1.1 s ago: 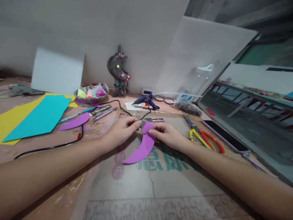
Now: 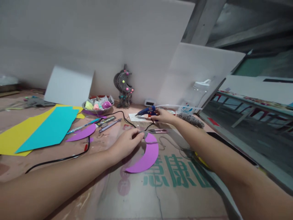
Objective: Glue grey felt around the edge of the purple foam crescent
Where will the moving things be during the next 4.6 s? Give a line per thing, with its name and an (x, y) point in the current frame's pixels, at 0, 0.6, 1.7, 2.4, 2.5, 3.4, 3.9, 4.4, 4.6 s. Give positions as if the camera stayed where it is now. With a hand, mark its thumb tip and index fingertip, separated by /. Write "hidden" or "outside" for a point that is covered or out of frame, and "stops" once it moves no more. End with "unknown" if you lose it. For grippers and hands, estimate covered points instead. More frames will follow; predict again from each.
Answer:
blue hot glue gun: (149, 111) (155, 105) (173, 139) (170, 141) (170, 142) (169, 141) (169, 141) stops
right hand: (151, 117)/(151, 114) (152, 112)/(151, 114) (167, 143)/(170, 148) (164, 147)/(165, 146) (164, 147)/(165, 146) (162, 146)/(166, 146) unknown

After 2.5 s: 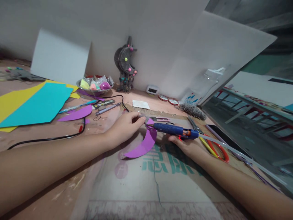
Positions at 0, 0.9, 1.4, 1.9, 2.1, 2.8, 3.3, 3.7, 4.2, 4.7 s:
blue hot glue gun: (174, 130) (175, 130) (175, 129) (175, 128) (175, 127) (176, 126) (176, 125) (175, 125) (194, 108) (168, 92)

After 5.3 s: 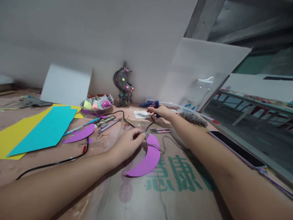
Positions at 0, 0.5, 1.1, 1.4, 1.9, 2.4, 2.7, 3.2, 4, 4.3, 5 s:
purple foam crescent with grey-wrapped tip: (151, 161) (151, 160) (149, 157) (150, 162) (150, 162) (150, 168) (151, 171) (151, 174) (152, 171) (151, 171) (152, 174)
grey yarn strand: (165, 137) (165, 137) (158, 148) (158, 142) (157, 138) (157, 138) (157, 140) (156, 140) (164, 147) (162, 150) (160, 140)
left hand: (145, 133)/(141, 141) (145, 133)/(141, 141) (144, 132)/(141, 140) (146, 135)/(143, 143) (147, 136)/(144, 143) (148, 140)/(145, 147) (149, 143)/(145, 150) (149, 145)/(145, 151) (150, 142)/(147, 149) (150, 143)/(147, 150) (150, 144)/(145, 151)
right hand: (148, 108)/(148, 111) (153, 113)/(156, 115) (159, 147)/(154, 133) (161, 142)/(161, 144) (162, 135)/(161, 137) (160, 136)/(160, 140) (160, 136)/(159, 139) (159, 135)/(158, 138) (163, 135)/(157, 128) (158, 142)/(152, 136) (165, 130)/(160, 127)

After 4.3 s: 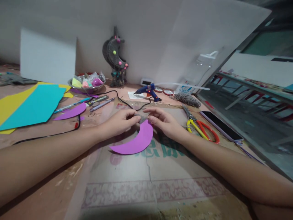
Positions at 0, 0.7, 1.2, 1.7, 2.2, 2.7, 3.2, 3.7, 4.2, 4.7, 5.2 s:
small pink thread snips: (149, 108) (149, 108) (153, 110) (170, 94) (153, 120) (150, 119) (150, 119) (153, 119) (156, 103) (158, 108) (158, 108)
grey yarn strand: (151, 122) (150, 114) (150, 114) (150, 114) (150, 114) (150, 114) (150, 114) (150, 114) (150, 114) (149, 114) (148, 115)
right hand: (148, 118)/(144, 113) (158, 107)/(153, 104) (157, 112)/(151, 109) (173, 102)/(168, 94) (155, 122)/(150, 115) (156, 120)/(153, 115) (155, 120)/(152, 116) (157, 121)/(153, 114) (162, 106)/(157, 101) (149, 119)/(144, 109) (147, 120)/(148, 121)

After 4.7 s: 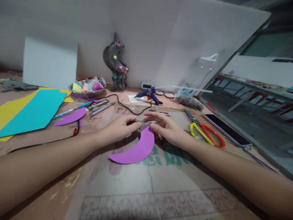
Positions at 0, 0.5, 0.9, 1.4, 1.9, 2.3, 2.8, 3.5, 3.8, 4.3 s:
small pink thread snips: (160, 112) (160, 112) (160, 112) (160, 112) (160, 112) (160, 112) (160, 112) (157, 111) (161, 105) (151, 121)
grey yarn strand: (150, 120) (149, 121) (149, 121) (150, 124) (153, 121) (156, 120) (154, 128) stops
right hand: (150, 125)/(144, 114) (148, 126)/(149, 126) (148, 125)/(150, 127) (150, 122)/(148, 123) (155, 116)/(155, 124) (160, 110)/(157, 113) (161, 113)/(159, 113) (161, 115)/(154, 109) (165, 110)/(157, 105) (154, 122)/(146, 117)

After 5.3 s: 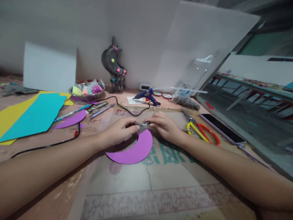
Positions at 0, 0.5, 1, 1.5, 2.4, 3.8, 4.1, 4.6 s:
purple foam crescent with grey-wrapped tip: (140, 152) (142, 152) (143, 147) (139, 140) (141, 141) (144, 152) (145, 144) (143, 146)
small pink thread snips: (146, 124) (159, 114) (162, 114) stops
left hand: (140, 128)/(138, 133) (140, 126)/(137, 131) (140, 122)/(137, 129) (136, 117)/(133, 124) (139, 119)/(137, 126) (136, 116)/(133, 126) (140, 118)/(138, 126) (141, 122)/(137, 129)
right hand: (151, 124)/(143, 123) (160, 112)/(155, 107) (149, 122)/(155, 130) (146, 127)/(152, 136) (145, 125)/(152, 134) (144, 128)/(151, 136) (147, 124)/(152, 133) (164, 109)/(162, 109)

